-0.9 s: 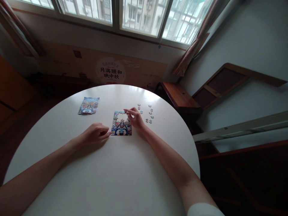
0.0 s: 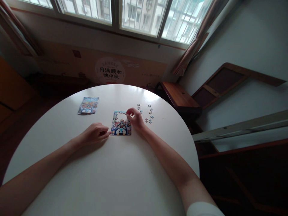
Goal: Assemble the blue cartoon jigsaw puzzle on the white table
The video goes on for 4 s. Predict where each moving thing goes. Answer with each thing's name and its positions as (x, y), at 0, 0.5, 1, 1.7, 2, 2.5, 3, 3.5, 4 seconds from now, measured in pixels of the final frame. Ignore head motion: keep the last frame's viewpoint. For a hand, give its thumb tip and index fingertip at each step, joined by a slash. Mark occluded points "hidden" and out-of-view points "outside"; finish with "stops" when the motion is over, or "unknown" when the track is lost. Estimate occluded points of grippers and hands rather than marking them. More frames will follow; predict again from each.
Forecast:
small jigsaw piece: (127, 113) (123, 115) (122, 117) (122, 117) stops
right hand: (127, 114)/(126, 113) (125, 115)/(123, 116) (124, 117)/(122, 117) (124, 118)/(122, 119) (123, 118)/(122, 118) (124, 118)/(121, 118) (128, 116)/(123, 118) (127, 118)/(121, 120) (151, 103)/(146, 101)

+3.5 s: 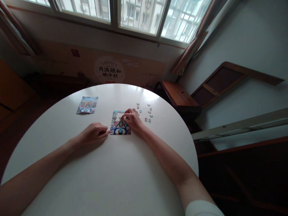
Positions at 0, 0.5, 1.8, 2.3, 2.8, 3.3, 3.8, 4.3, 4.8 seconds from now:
right hand: (126, 117)/(120, 119) (150, 102)/(145, 101) (159, 108)/(156, 107) stops

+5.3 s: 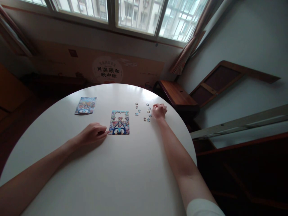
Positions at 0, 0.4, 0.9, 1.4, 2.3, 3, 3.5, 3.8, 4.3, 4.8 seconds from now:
small jigsaw piece: (137, 107) (136, 108) (134, 108) (133, 109) (133, 112) (133, 112) (132, 112) (132, 112) (132, 111) (123, 116)
right hand: (155, 107)/(153, 107) (133, 111)/(135, 110) (131, 112)/(132, 112) (135, 113)/(135, 107) (132, 112)/(133, 113) (132, 111)/(134, 113) (132, 111)/(134, 112) (132, 111)/(134, 113) (133, 112)/(133, 112) (125, 117)/(123, 117)

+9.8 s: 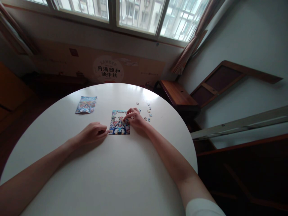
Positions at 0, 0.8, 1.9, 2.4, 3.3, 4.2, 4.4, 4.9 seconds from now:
right hand: (128, 117)/(122, 120) (128, 117)/(122, 120) (128, 117)/(123, 121) (128, 117)/(124, 121) (128, 117)/(123, 121) (156, 106)/(152, 106) (159, 109)/(156, 110) (156, 110)/(153, 111)

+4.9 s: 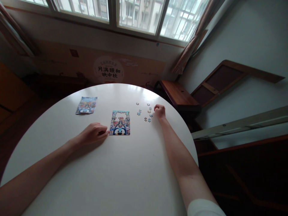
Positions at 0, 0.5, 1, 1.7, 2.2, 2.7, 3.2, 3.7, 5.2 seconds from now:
right hand: (157, 110)/(154, 111) (156, 110)/(153, 111) (156, 111)/(152, 111) (156, 111)/(152, 111) (156, 111)/(152, 112) (155, 111)/(152, 111) (155, 110)/(152, 111) (149, 119)/(147, 114) (145, 121)/(143, 119)

